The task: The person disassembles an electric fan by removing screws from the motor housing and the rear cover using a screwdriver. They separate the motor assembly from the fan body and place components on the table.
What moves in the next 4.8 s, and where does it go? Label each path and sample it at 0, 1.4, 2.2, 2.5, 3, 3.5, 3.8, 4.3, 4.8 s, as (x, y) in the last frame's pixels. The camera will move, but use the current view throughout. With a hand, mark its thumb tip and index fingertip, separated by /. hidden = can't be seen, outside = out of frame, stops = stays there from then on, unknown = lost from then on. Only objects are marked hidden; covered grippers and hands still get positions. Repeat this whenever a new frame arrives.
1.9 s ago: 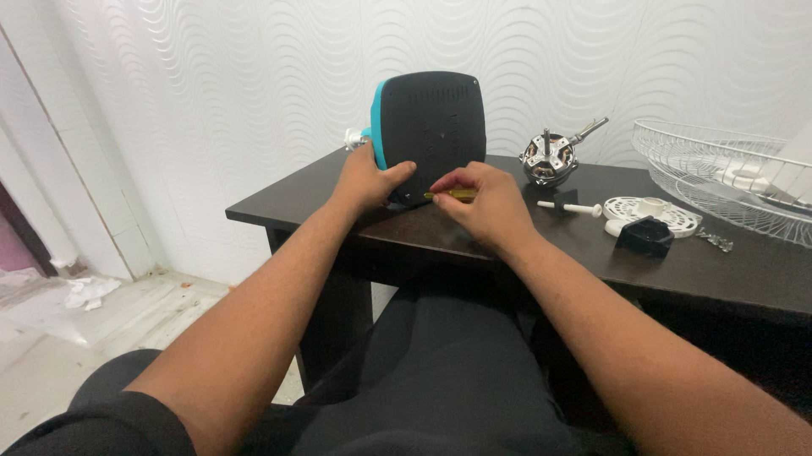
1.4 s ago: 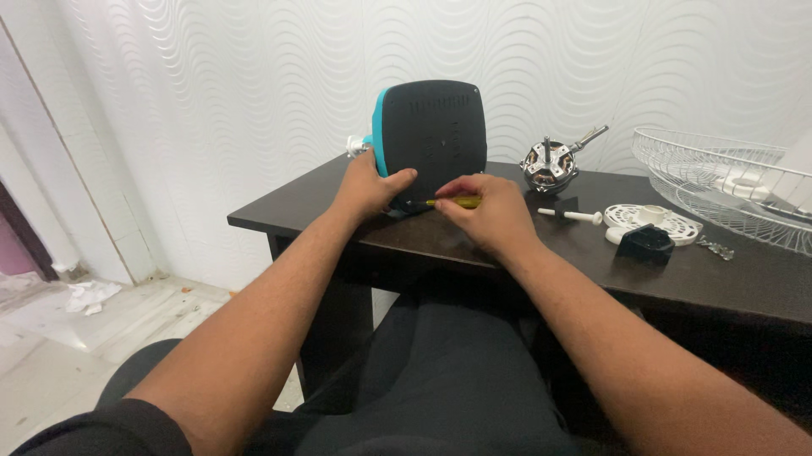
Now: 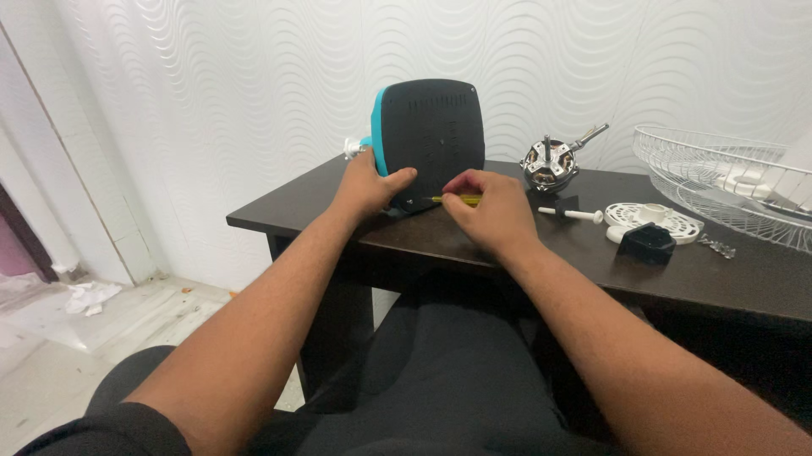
yellow screwdriver: (452, 199) (432, 228) stops
small silver screw: (411, 201) (436, 204) (435, 204) (435, 203) (434, 205) (433, 211) (433, 211) (433, 210) (432, 203)
left hand: (412, 172)/(392, 164) (435, 186)/(418, 172) stops
right hand: (449, 195)/(451, 191) (435, 211)/(443, 209) (434, 211)/(445, 206) (434, 210)/(443, 208) (432, 210)/(444, 210) (436, 216)/(444, 213) (436, 215)/(445, 214) (434, 215)/(441, 208) (431, 208)/(441, 208)

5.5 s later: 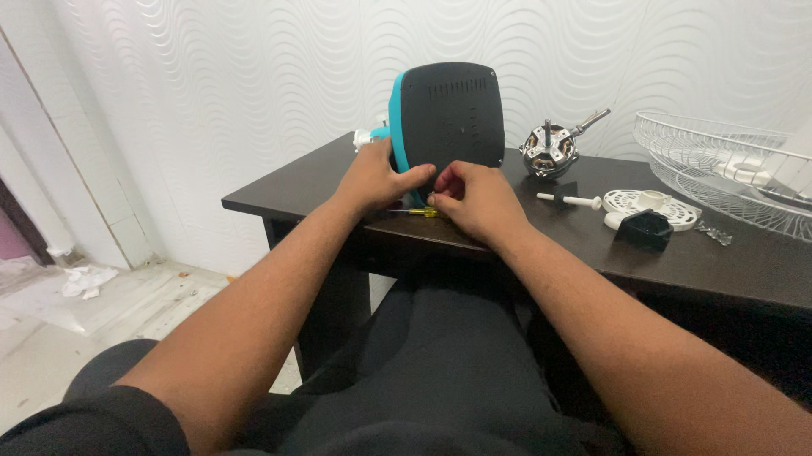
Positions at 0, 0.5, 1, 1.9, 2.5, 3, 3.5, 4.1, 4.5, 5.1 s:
black and teal fan base: (447, 127) (446, 126) (446, 126) (446, 128) (427, 121) (414, 121) stops
left hand: (431, 171)/(411, 164) (430, 171)/(410, 165) (430, 170)/(413, 162) (422, 162)/(402, 146) (380, 142)/(345, 116) (366, 141)/(327, 122) (366, 140)/(331, 122) stops
right hand: (432, 200)/(443, 192) (434, 196)/(439, 191) (431, 199)/(441, 193) (447, 187)/(453, 186) (469, 169)/(456, 174) (466, 165)/(459, 178) (449, 178)/(444, 175) (434, 195)/(440, 188) (436, 196)/(439, 190) (586, 259)/(592, 251)

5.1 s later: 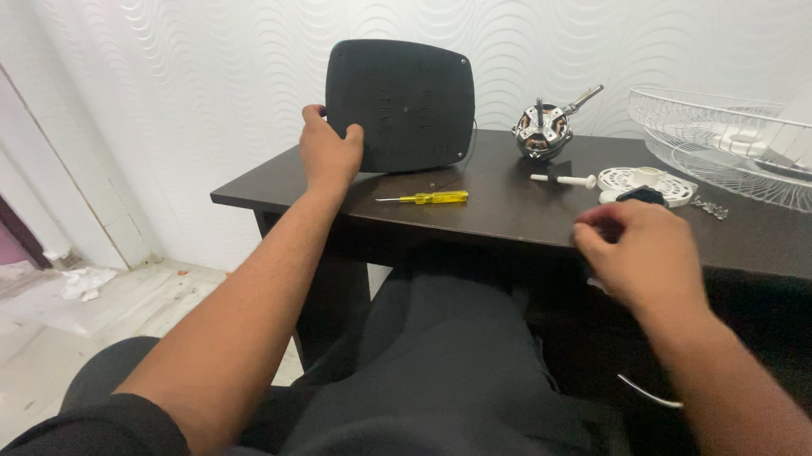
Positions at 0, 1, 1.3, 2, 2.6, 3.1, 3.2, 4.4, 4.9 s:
right hand: (583, 237)/(590, 229) (693, 220)/(708, 215) (695, 218)/(717, 209) (668, 252)/(697, 240) (662, 246)/(695, 236) (662, 252)/(684, 234) (662, 252)/(681, 237) (690, 226)/(693, 228) (691, 225)/(700, 220)

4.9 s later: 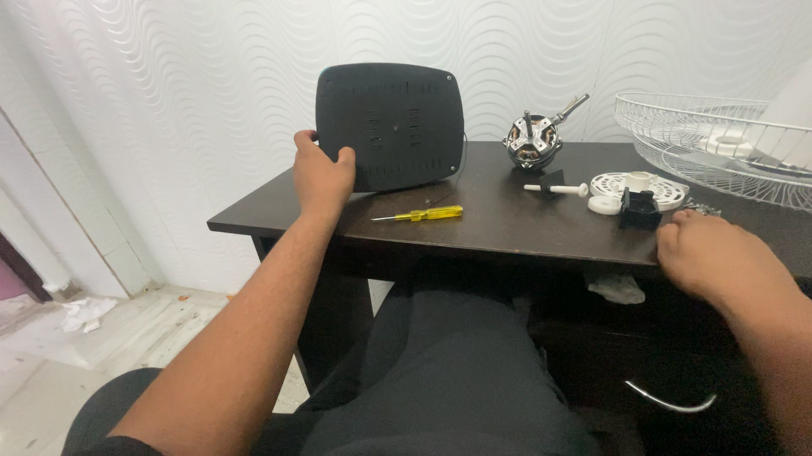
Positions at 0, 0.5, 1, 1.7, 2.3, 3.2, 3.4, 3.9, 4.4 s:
black and teal fan base: (391, 127) (388, 127) (388, 128) (388, 130) (389, 124) (387, 117) (383, 112) (380, 104) (379, 106)
yellow screwdriver: (420, 214) (420, 214) (420, 214) (420, 214) (430, 204) (472, 171) (467, 179) (461, 185) (463, 184)
left hand: (344, 152)/(310, 136) (343, 153)/(309, 137) (343, 153)/(310, 139) (343, 154)/(310, 144) (343, 156)/(313, 156) (326, 153)/(295, 143) (322, 140)/(290, 126) (332, 120)/(284, 98) (347, 139)/(281, 91)
right hand: (679, 228)/(687, 222) (671, 237)/(682, 242) (641, 279)/(670, 281) (563, 242)/(571, 238) (450, 208)/(457, 201) (478, 169)/(468, 169) (477, 177)/(464, 175) (465, 189)/(459, 181) (465, 184)/(461, 184)

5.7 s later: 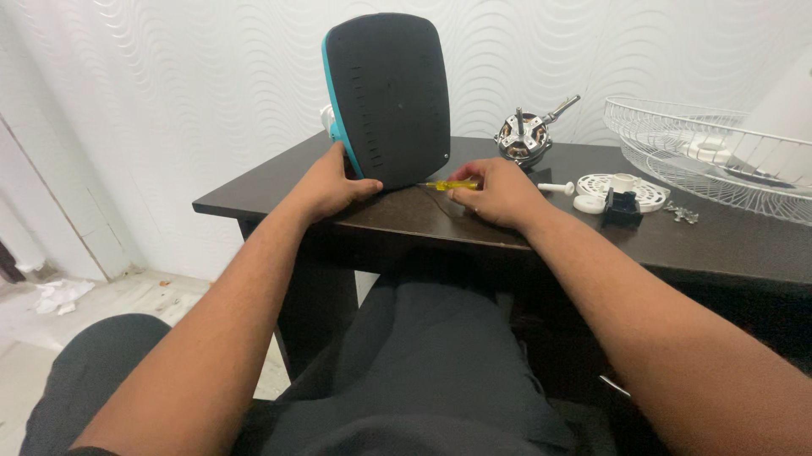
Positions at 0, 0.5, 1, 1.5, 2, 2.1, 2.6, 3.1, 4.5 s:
yellow screwdriver: (449, 185) (453, 181) (452, 182) (452, 188) (455, 185) (455, 184) (454, 185) (453, 183) (452, 166)
left hand: (379, 186)/(350, 151) (382, 190)/(352, 157) (381, 187)/(354, 158) (381, 184)/(358, 160) (381, 181)/(354, 157) (379, 180)/(354, 156) (374, 180)/(352, 155) (372, 174)/(341, 139) (367, 177)/(336, 134)
right hand: (453, 194)/(456, 184) (457, 177)/(460, 186) (457, 184)/(462, 180) (452, 196)/(458, 187) (456, 187)/(462, 183) (457, 187)/(463, 184) (456, 187)/(459, 185) (456, 183)/(457, 181) (455, 162)/(449, 162)

